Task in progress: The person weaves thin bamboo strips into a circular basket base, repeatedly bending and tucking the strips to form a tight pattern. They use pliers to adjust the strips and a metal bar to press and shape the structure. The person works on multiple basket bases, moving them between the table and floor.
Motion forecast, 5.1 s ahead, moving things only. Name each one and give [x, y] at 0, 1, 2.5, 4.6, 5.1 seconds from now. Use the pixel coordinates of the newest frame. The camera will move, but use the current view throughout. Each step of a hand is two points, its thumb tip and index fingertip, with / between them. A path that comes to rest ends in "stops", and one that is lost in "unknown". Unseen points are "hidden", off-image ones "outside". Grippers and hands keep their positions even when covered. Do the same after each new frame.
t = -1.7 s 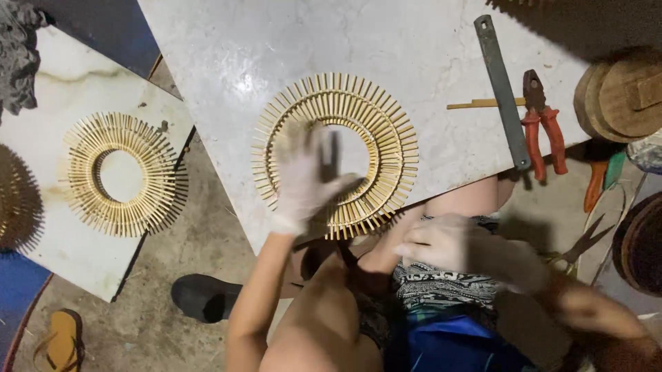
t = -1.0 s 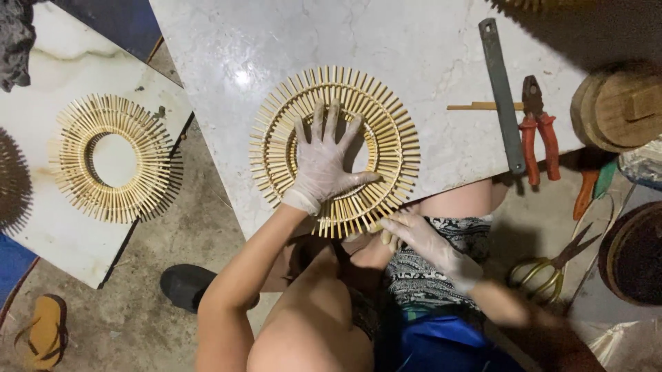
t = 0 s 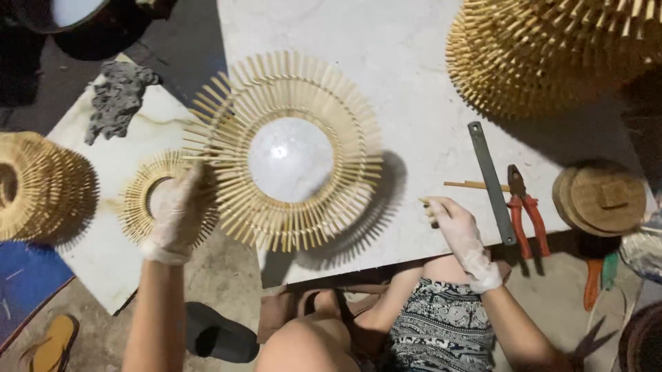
woven bamboo ring: [284, 153] [382, 221] [364, 227] hidden hidden
left hand: [191, 165]/[210, 166] [320, 181]/[332, 186] [377, 179]/[367, 167] unknown
right hand: [431, 205]/[423, 202] [411, 161]/[415, 146] [382, 171]/[386, 166] unknown

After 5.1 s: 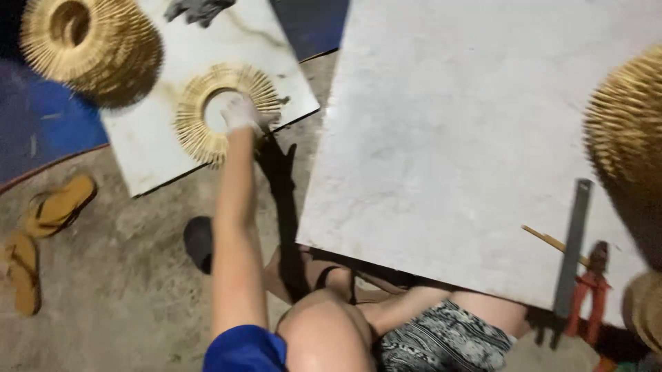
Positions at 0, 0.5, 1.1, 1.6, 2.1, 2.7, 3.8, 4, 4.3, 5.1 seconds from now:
woven bamboo ring: [225, 114] [226, 131] [385, 176] [396, 206] [400, 208] [398, 199] [399, 209] [403, 207] [404, 194] [396, 197]
left hand: [280, 117]/[245, 102] [273, 143]/[237, 118] [293, 149]/[329, 147] [419, 239]/[421, 178] [425, 238]/[429, 182] [422, 245]/[434, 182] [425, 255]/[437, 190] [437, 237]/[429, 174] [422, 238]/[425, 173] [416, 242]/[433, 186]

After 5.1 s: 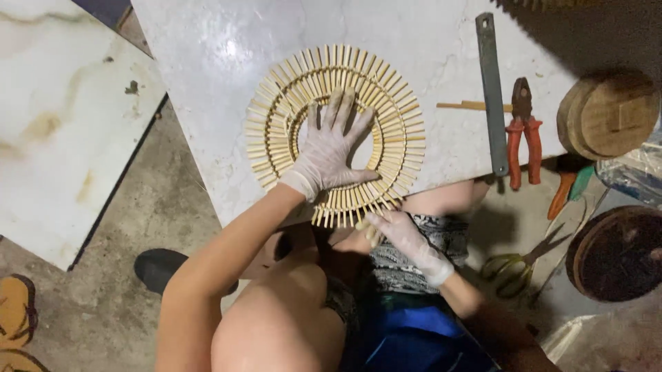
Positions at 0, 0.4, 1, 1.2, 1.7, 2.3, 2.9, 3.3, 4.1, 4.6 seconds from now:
woven bamboo ring: [335, 135] [336, 135] [332, 122] [313, 116] [318, 125] [310, 135] [299, 141] [304, 143] [312, 122] [316, 126]
red-handled pliers: [523, 127] [523, 127] [532, 128] [538, 136] [419, 217] [400, 238] [401, 224] [399, 228] [397, 218] [390, 215]
left hand: [375, 179]/[369, 107] [375, 176]/[370, 105] [301, 171]/[298, 152] [327, 181]/[324, 161] [329, 176]/[330, 153] [334, 184]/[334, 153] [325, 193]/[326, 166] [325, 196]/[330, 173] [332, 174]/[329, 159] [336, 174]/[336, 155]
right hand: [370, 217]/[362, 230] [373, 210]/[370, 225] [517, 139]/[552, 111] [538, 140]/[543, 116] [415, 235]/[416, 202] [392, 245]/[391, 247] [399, 241]/[402, 216] [401, 242]/[399, 218] [392, 229]/[395, 221] [390, 225]/[396, 201]

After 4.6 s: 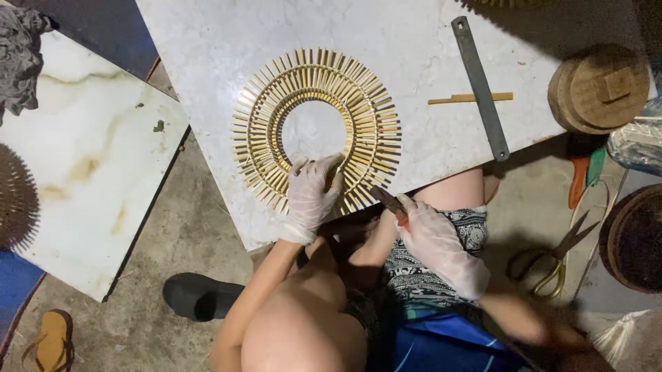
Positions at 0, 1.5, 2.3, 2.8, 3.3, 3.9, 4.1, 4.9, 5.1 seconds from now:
woven bamboo ring: [316, 131] [317, 132] [300, 131] [303, 134] [298, 134] [317, 137] [314, 142] [344, 134] [344, 131]
red-handled pliers: [397, 212] [525, 118] [408, 208] [389, 225] [389, 208] [422, 215] [503, 132] [506, 113] [506, 113]
left hand: [339, 175]/[337, 156] [343, 177]/[334, 152] [330, 169]/[326, 155] [327, 175]/[321, 154] [321, 179]/[313, 146] [332, 190]/[336, 159] [289, 154]/[270, 129] [308, 177]/[284, 149] [327, 175]/[294, 143]
right hand: [399, 222]/[402, 198] [511, 132]/[521, 126] [415, 216]/[411, 201] [390, 229]/[386, 234] [400, 222]/[400, 200] [433, 229]/[423, 224] [493, 151]/[509, 136] [359, 98]/[376, 96] [320, 106]/[351, 87]

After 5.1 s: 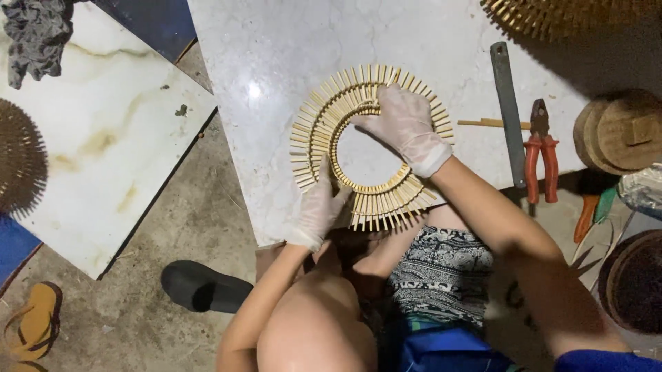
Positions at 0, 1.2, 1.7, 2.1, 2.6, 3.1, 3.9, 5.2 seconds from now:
woven bamboo ring: [371, 148] [371, 152] [374, 148] [358, 161] [386, 150] [367, 158] [385, 159] [372, 161]
left hand: [348, 188]/[320, 153] [335, 159]/[325, 128] [333, 156]/[332, 127] [400, 190]/[383, 121] [387, 126]/[351, 79] [251, 136]/[294, 140] [381, 129]/[353, 77] [354, 140]/[325, 97]
right hand: [353, 121]/[384, 107] [363, 118]/[379, 107] [373, 115]/[387, 104] [399, 229]/[393, 247] [441, 188]/[441, 174] [452, 168]/[430, 156] [366, 73]/[366, 68] [376, 62]/[370, 53]

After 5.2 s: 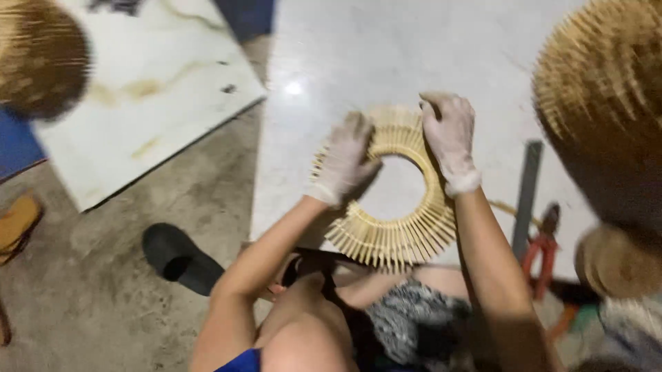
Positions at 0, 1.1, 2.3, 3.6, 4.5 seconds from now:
woven bamboo ring: [391, 188] [384, 197] [388, 207] [392, 214] [395, 215]
left hand: [381, 165]/[371, 118] [395, 170]/[396, 126] [394, 184]/[390, 136] [399, 185]/[392, 140] [393, 185]/[387, 145]
right hand: [426, 106]/[424, 97] [415, 123]/[410, 118] [410, 137]/[410, 127] [401, 139]/[399, 130] [412, 142]/[411, 137]

